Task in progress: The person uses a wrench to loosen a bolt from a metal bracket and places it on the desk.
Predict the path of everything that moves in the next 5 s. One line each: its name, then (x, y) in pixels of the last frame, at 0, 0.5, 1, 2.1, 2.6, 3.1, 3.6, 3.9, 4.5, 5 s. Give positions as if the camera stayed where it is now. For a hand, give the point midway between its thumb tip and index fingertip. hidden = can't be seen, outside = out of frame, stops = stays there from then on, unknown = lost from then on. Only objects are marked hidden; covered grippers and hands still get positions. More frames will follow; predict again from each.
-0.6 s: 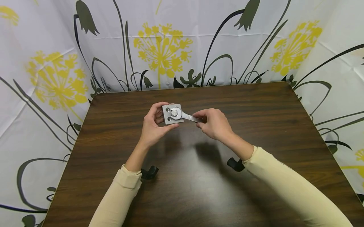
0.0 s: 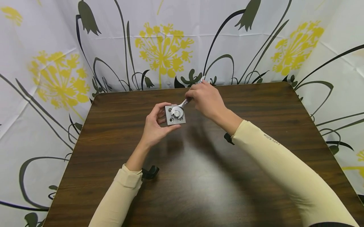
silver open-end wrench: (188, 100) (181, 94) (190, 93) (166, 139) (164, 139) (172, 139) (184, 136) (195, 127) (193, 108) (192, 101)
right hand: (185, 98) (175, 92) (189, 90) (157, 137) (155, 138) (162, 138) (174, 136) (183, 129) (184, 110) (188, 102)

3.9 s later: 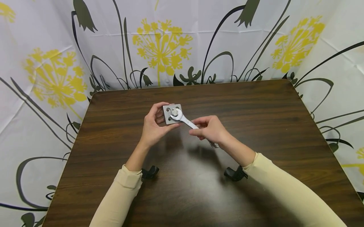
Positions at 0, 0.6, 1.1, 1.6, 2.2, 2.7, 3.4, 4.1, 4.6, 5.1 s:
silver open-end wrench: (194, 127) (192, 108) (191, 100) (219, 126) (221, 138) (222, 138) (219, 121) stops
right hand: (182, 129) (183, 109) (187, 100) (208, 123) (212, 133) (213, 133) (210, 124) (174, 114) (168, 115) (168, 116)

